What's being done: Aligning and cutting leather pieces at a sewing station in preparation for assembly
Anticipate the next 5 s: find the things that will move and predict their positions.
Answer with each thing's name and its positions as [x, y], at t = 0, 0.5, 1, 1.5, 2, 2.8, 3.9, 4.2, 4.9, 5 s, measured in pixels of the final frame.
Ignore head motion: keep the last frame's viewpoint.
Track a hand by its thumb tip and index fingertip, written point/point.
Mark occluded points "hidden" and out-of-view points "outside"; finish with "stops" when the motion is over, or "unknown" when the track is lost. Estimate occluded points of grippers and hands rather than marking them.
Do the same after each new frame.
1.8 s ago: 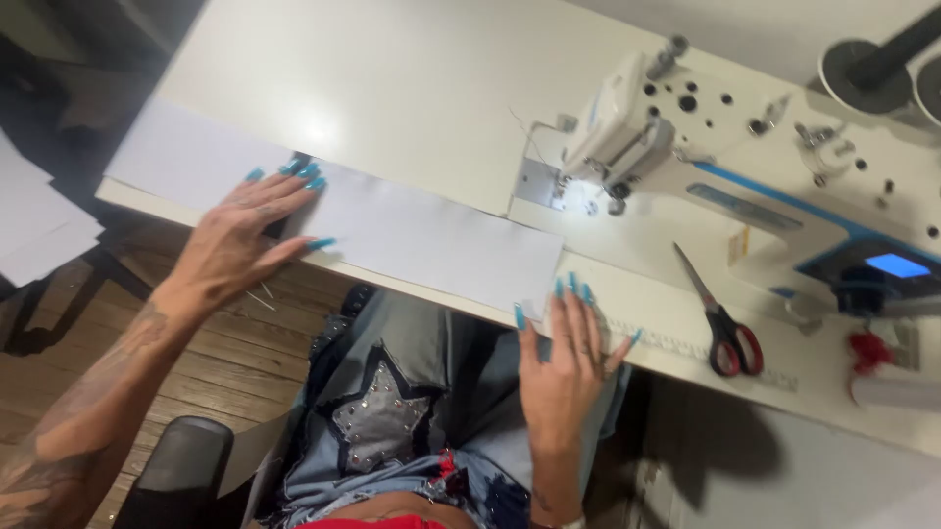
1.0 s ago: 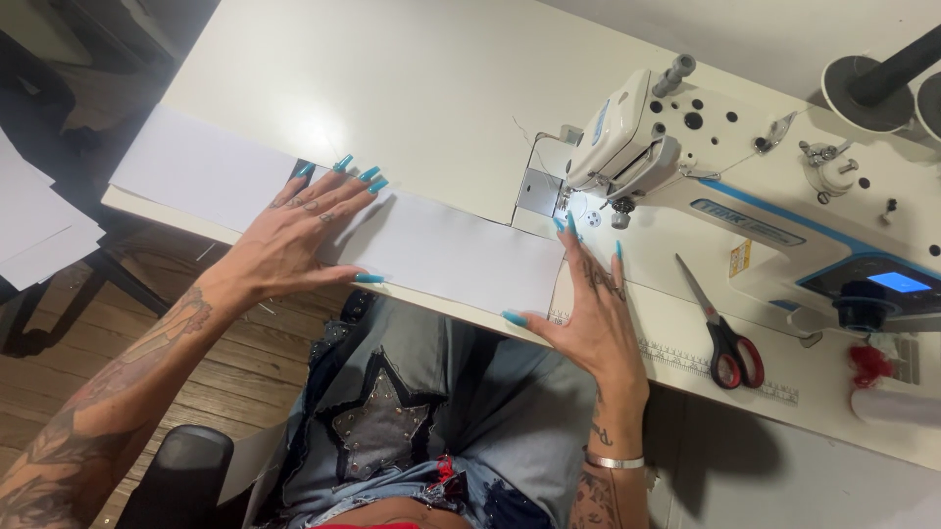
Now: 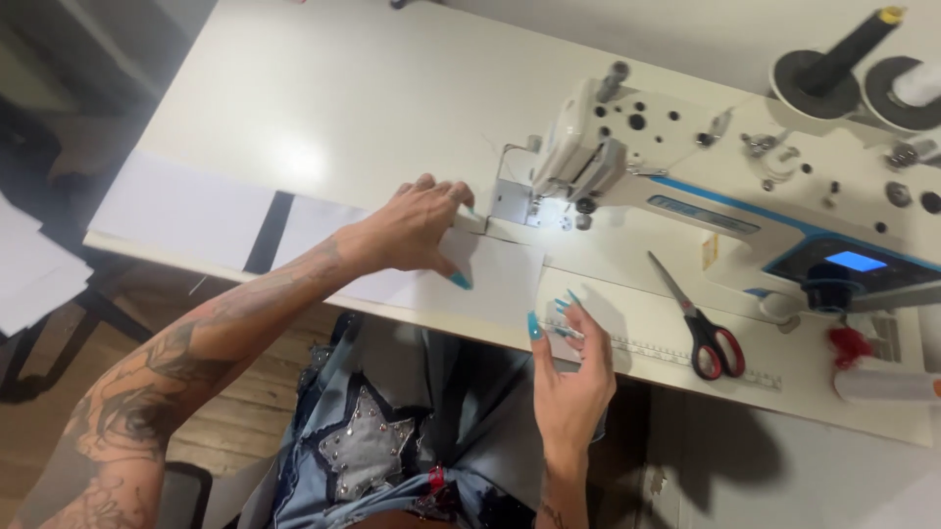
white and black leather strip: [324, 235] [386, 268] [392, 270] [395, 272] [396, 271] [393, 267] [334, 218] [336, 219] [345, 203] [346, 197]
left hand: [461, 288]/[469, 206] [458, 271]/[462, 237] [496, 263]/[506, 241] [492, 267]/[504, 246] [492, 265]/[503, 245] [493, 261]/[503, 242] [452, 282]/[474, 240] [452, 283]/[473, 240] [488, 283]/[521, 234] [485, 283]/[518, 233]
right hand: [540, 330]/[572, 307] [518, 286]/[557, 251] [526, 289]/[531, 286] [522, 293]/[532, 292] [528, 288]/[531, 290] [525, 296]/[529, 299] [529, 271]/[549, 262] [530, 270]/[558, 258] [531, 268]/[547, 240] [531, 269]/[540, 239]

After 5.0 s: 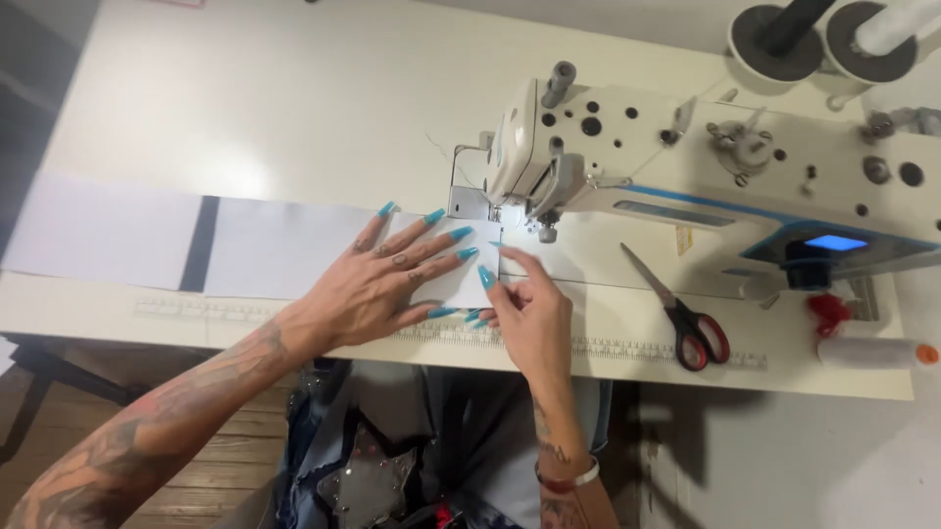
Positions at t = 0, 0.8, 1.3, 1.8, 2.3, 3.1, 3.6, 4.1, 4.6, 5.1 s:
white and black leather strip: [272, 250] [275, 229] stops
left hand: [444, 319]/[473, 260] [440, 297]/[469, 235] stops
right hand: [493, 295]/[498, 259] [487, 283]/[499, 244] [486, 272]/[494, 237] stops

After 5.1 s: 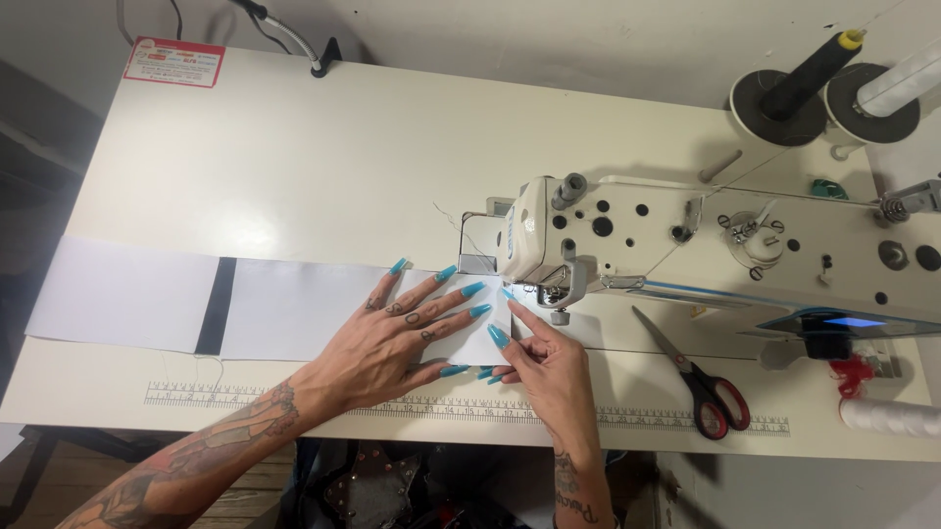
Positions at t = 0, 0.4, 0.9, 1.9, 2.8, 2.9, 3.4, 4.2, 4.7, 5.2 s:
white and black leather strip: [282, 309] [283, 309] [285, 309] [280, 315] [263, 368] [263, 363] [260, 369] [272, 352] [272, 366] [274, 363]
left hand: [453, 367]/[479, 312] [452, 367]/[478, 312] [454, 369]/[479, 312] [455, 373]/[481, 316] [476, 397]/[494, 367] [465, 390]/[485, 363] [470, 397]/[484, 370] [458, 374]/[488, 351] [470, 399]/[489, 371] [474, 389]/[493, 359]
right hand: [499, 342]/[510, 302] [498, 341]/[510, 300] [500, 341]/[511, 301] [512, 350]/[526, 310] [762, 378]/[769, 376] [767, 386]/[775, 384] [782, 389]/[785, 385] [788, 401]/[788, 397] [765, 397]/[758, 388] [768, 400]/[786, 392]

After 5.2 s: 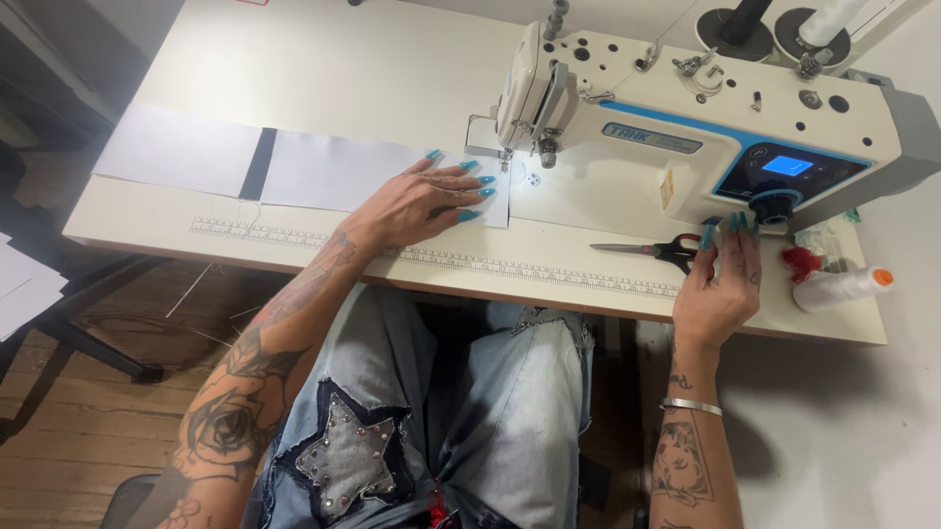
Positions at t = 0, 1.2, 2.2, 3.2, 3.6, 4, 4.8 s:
white and black leather strip: [309, 170] [321, 140] [319, 108] [317, 111] [315, 110] [325, 101] [328, 198]
red and black scissors: [662, 251] [662, 251] [662, 251] [662, 251] [662, 251] [662, 251] [669, 273]
left hand: [470, 217]/[486, 200] [469, 185]/[488, 167] [464, 149]/[486, 137] [466, 157]/[487, 142] [462, 126]/[476, 100] [474, 111]/[499, 69] [444, 148]/[444, 130]
right hand: [715, 242]/[727, 227] [713, 240]/[728, 224] [706, 237]/[705, 232] [701, 240]/[721, 226] [702, 237]/[722, 221] [709, 253]/[702, 236] [684, 309]/[694, 292]

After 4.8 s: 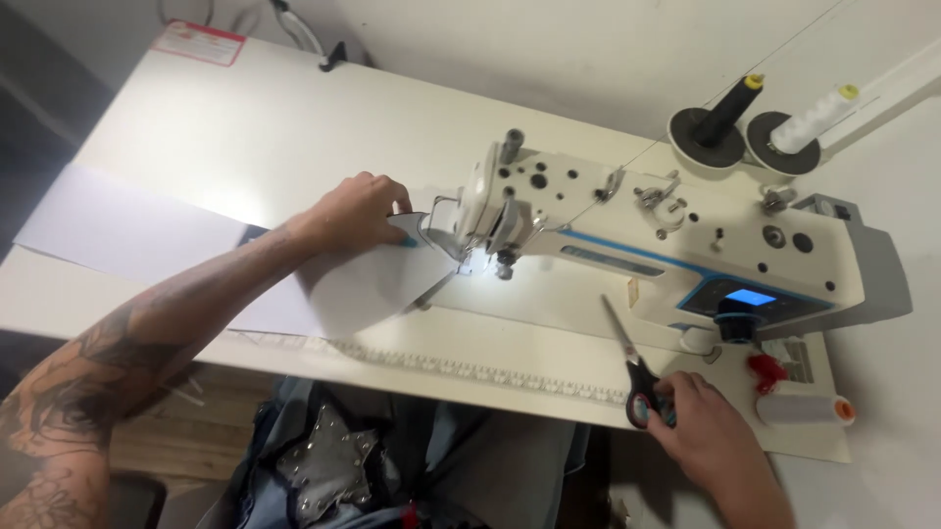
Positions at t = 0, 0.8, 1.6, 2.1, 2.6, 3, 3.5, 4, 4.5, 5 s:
white and black leather strip: [272, 291] [258, 353] [368, 412] [342, 438] [342, 435] [339, 437] [386, 469] outside outside outside
red and black scissors: [637, 373] [598, 414] [463, 397] [411, 417] [408, 414] [419, 412] [508, 389] [548, 343] [581, 307] outside
left hand: [404, 239]/[407, 218] [354, 382]/[352, 363] [348, 402]/[347, 398] [322, 432]/[326, 421] [321, 429]/[323, 422] [313, 424]/[318, 411] [371, 449]/[285, 490] [373, 497]/[293, 522] outside outside
right hand: [649, 416]/[661, 397] [627, 456]/[637, 437] [460, 425]/[467, 441] [394, 449]/[415, 456] [392, 446]/[411, 448] [400, 441]/[422, 443] [411, 459]/[437, 385] [453, 389]/[482, 379] [518, 363]/[547, 351] outside

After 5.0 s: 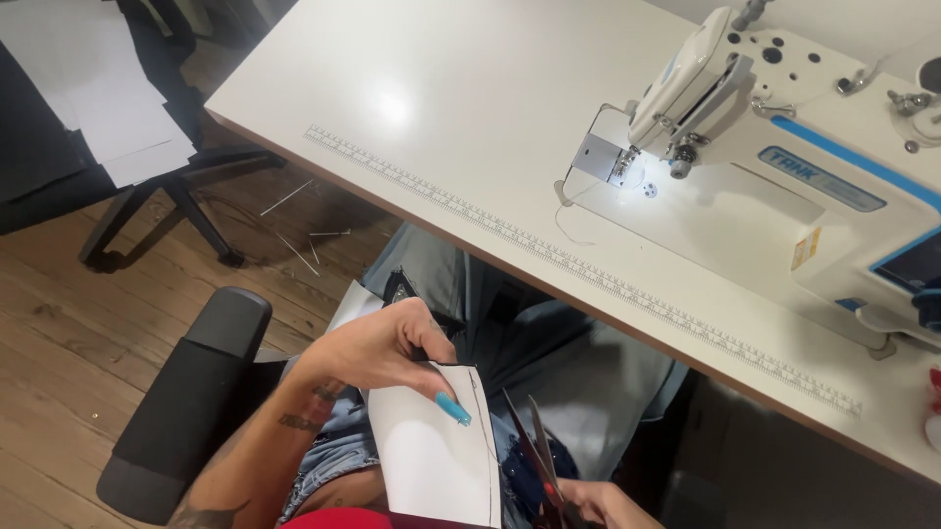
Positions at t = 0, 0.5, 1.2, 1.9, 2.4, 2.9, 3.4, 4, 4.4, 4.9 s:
white and black leather strip: [434, 448] [435, 449] [399, 444] [122, 451] [290, 468] [427, 481] [615, 393] [601, 375] [557, 251] [535, 215]
red and black scissors: [547, 478] [509, 455] hidden hidden hidden [861, 383] stops
left hand: [455, 408]/[405, 381] [462, 411]/[474, 405] [426, 411]/[390, 398] [118, 487]/[169, 455] unknown
right hand: [565, 480]/[543, 485] [492, 509]/[474, 488] unknown

